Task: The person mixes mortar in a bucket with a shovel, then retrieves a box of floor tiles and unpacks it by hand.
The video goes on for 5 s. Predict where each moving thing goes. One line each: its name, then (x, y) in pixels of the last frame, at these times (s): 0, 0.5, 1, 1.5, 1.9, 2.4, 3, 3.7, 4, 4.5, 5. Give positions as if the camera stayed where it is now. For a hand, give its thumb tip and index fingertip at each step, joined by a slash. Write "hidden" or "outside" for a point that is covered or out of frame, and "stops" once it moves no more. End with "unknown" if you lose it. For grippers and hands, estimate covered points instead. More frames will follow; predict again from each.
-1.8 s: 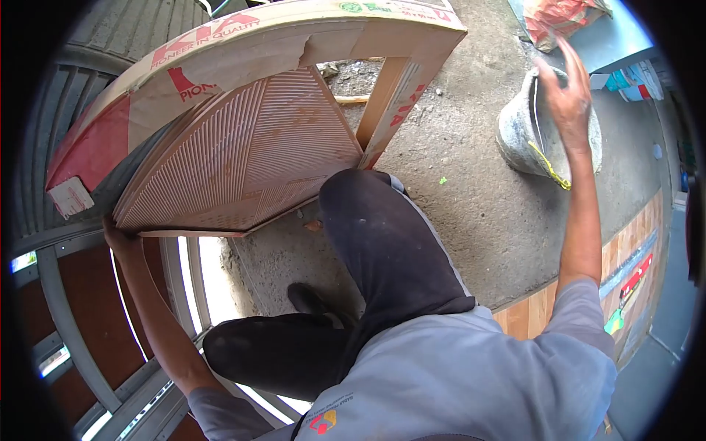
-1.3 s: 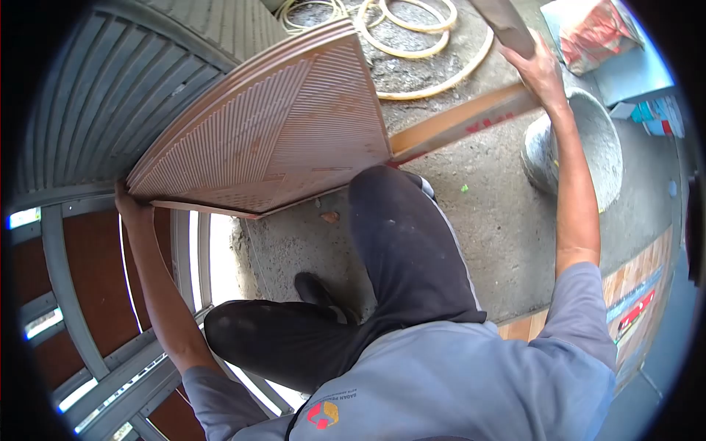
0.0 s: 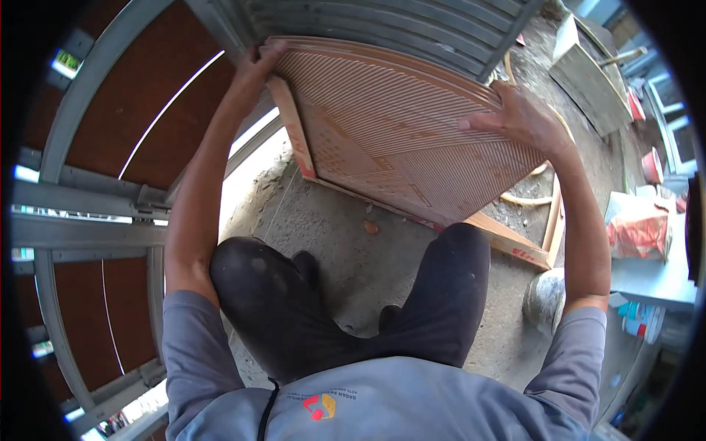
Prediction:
brown and red cardboard tile packaging: (516, 245) (494, 243) (478, 240) (359, 217) (328, 228) (305, 213) (316, 227) (347, 234) (346, 228) (355, 218) (446, 226)
stack of ribbed terracotta floor tiles: (397, 132) (382, 126) (369, 135) (371, 142) (348, 171) (387, 167) (430, 183) (384, 174) (372, 163) (376, 152) (392, 133)
left hand: (284, 47)/(271, 42) (283, 82)/(276, 53) (270, 91)/(267, 60) (256, 88)/(261, 66) (238, 100)/(248, 73) (217, 112)/(224, 100) (190, 204)/(206, 207) (271, 333)/(297, 311) (265, 331)/(302, 315) (312, 316)/(341, 297) (415, 220)/(437, 191)
right hand: (464, 126)/(497, 100) (453, 122)/(492, 100) (305, 95)/(332, 55) (299, 95)/(311, 62) (282, 108)/(299, 81) (383, 89)/(406, 41) (431, 102)/(450, 63) (303, 102)/(319, 80) (298, 104)/(312, 83) (303, 94)/(321, 71) (309, 84)/(322, 65)

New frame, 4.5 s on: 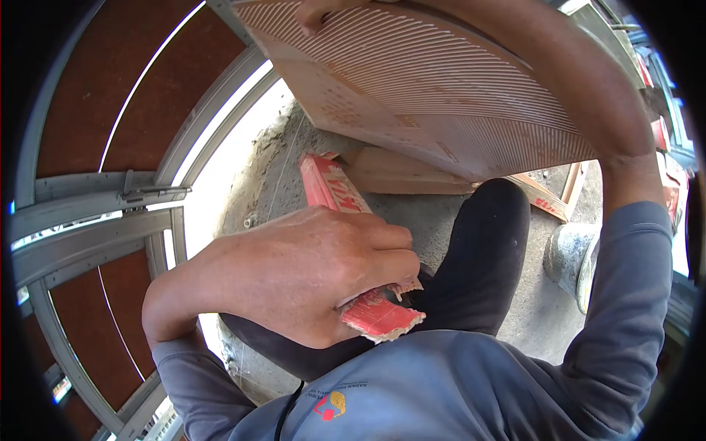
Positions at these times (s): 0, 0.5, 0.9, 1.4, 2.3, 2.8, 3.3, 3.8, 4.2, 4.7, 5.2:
brown and red cardboard tile packaging: (392, 174) (513, 186) (513, 182) (501, 194) (474, 182) (474, 182) (474, 182) (553, 191) (528, 194) (535, 222) (583, 228)
stack of ribbed terracotta floor tiles: (414, 94) (409, 77) (403, 73) (415, 54) (463, 69) (499, 106) (485, 56) (450, 95) (440, 92) (437, 93) (445, 95)
left hand: (366, 313)/(403, 286) (484, 180)/(510, 145) (499, 149)/(531, 123) (525, 168)/(545, 159) (590, 115)/(601, 84) (593, 131)/(595, 107) (592, 126)/(596, 107) (528, 148)/(524, 136) (523, 138)/(526, 132) (519, 136)/(521, 129) (529, 146)/(525, 134)
right hand: (317, 24)/outside (319, 16)/outside (330, 3)/outside outside outside (591, 143)/(583, 157) (526, 211)/(525, 214) (526, 188)/(521, 184) (504, 185)/(499, 181) (522, 231)/(520, 230) (567, 247)/(563, 248)

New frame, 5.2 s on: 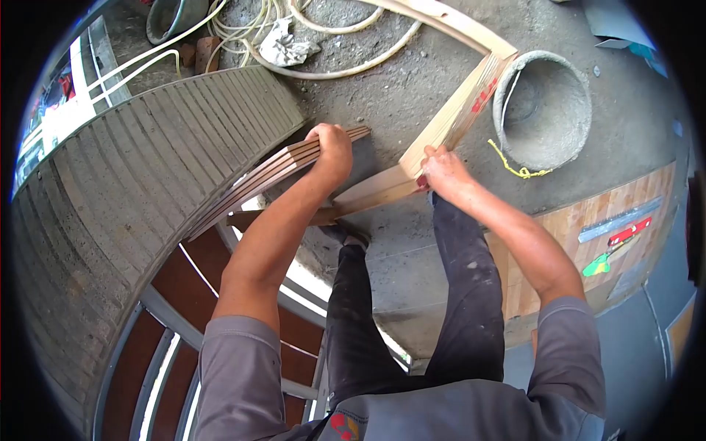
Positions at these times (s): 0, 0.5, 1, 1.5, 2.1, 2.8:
brown and red cardboard tile packaging: (441, 138) (466, 104) hidden hidden hidden hidden
left hand: (331, 146)/(325, 136) (410, 157)/(411, 155) (539, 369)/(543, 260) unknown
right hand: (429, 171)/(431, 169) (415, 236)/(415, 230) outside/(669, 294) unknown

